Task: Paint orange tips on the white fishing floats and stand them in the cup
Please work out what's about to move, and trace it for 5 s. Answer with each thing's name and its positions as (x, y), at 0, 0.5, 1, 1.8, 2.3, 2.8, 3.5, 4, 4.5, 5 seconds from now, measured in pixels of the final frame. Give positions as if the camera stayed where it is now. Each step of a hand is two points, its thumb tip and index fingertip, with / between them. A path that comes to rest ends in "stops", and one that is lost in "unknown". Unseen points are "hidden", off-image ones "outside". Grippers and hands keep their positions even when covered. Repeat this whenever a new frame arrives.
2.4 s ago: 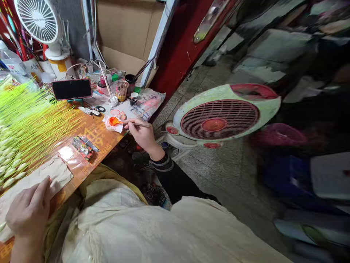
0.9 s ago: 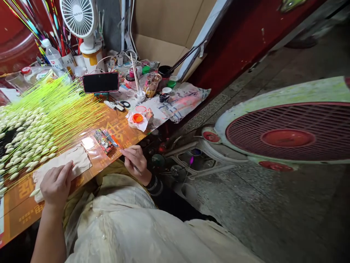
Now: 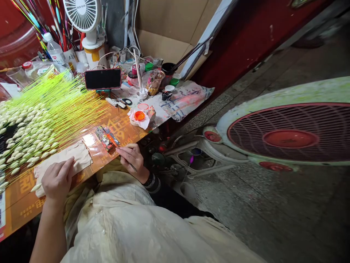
orange-tipped paintbrush: (120, 150) (123, 148) (122, 154) (112, 159) (112, 159) (112, 158) (114, 160) (111, 160) (105, 166) (104, 166)
right hand: (121, 157)/(115, 151) (125, 154)/(120, 146) (123, 160)/(119, 153) (113, 164)/(107, 158) (113, 165)/(108, 158) (114, 164)/(109, 157) (115, 166)/(109, 158) (114, 167)/(107, 159) (109, 172)/(101, 165) (108, 171)/(100, 164)

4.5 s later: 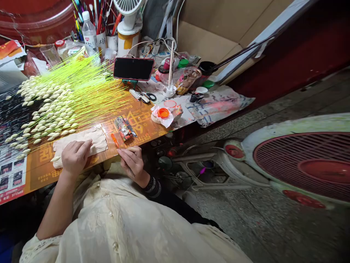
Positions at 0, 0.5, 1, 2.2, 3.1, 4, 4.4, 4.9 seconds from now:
orange-tipped paintbrush: (120, 152) (120, 152) (116, 154) (110, 158) (107, 157) (99, 162) stops
white fishing float with thin stem: (56, 159) (56, 159) (56, 159) (56, 159) (56, 160) (51, 165) stops
left hand: (90, 146)/(93, 141) (90, 146)/(92, 142) (91, 146)/(92, 142) (91, 146)/(93, 142) (91, 147)/(92, 143) (73, 156)/(76, 151) stops
right hand: (122, 159)/(118, 150) (121, 157)/(118, 149) (120, 162)/(115, 154) (115, 166)/(108, 157) (110, 165)/(103, 156) (104, 171)/(95, 163) stops

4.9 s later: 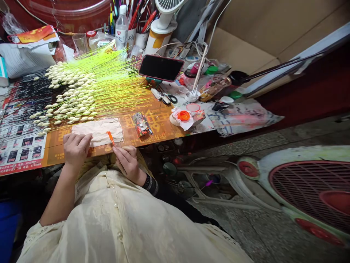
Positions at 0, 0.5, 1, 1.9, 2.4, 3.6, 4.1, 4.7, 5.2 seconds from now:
orange-tipped paintbrush: (115, 148) (108, 152) (108, 151) (101, 154) (102, 153) (96, 155) (96, 155) (94, 157) (91, 157)
white fishing float with thin stem: (71, 142) (71, 144) (71, 144) (68, 146) (69, 146) (66, 147) (66, 147) (63, 149) (63, 148)
left hand: (91, 139)/(93, 136) (91, 140)/(93, 136) (91, 140)/(93, 136) (86, 142)/(88, 137) (86, 142)/(88, 137) (81, 144)/(84, 138) (82, 144)/(84, 138) (78, 146)/(79, 138) (78, 147)/(78, 138)
right hand: (117, 158)/(111, 148) (111, 160)/(104, 152) (111, 159)/(105, 150) (104, 162)/(97, 154) (105, 161)/(98, 153) (100, 163)/(91, 156) (100, 163)/(92, 156) (99, 166)/(90, 160) (96, 165)/(87, 158)

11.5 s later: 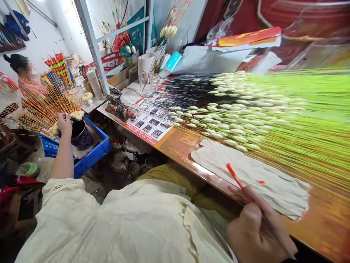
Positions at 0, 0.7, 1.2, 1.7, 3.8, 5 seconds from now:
orange-tipped paintbrush: (257, 207) (333, 213) outside outside outside outside
right hand: (250, 205)/(248, 188) (339, 217)/(303, 189) outside outside outside outside

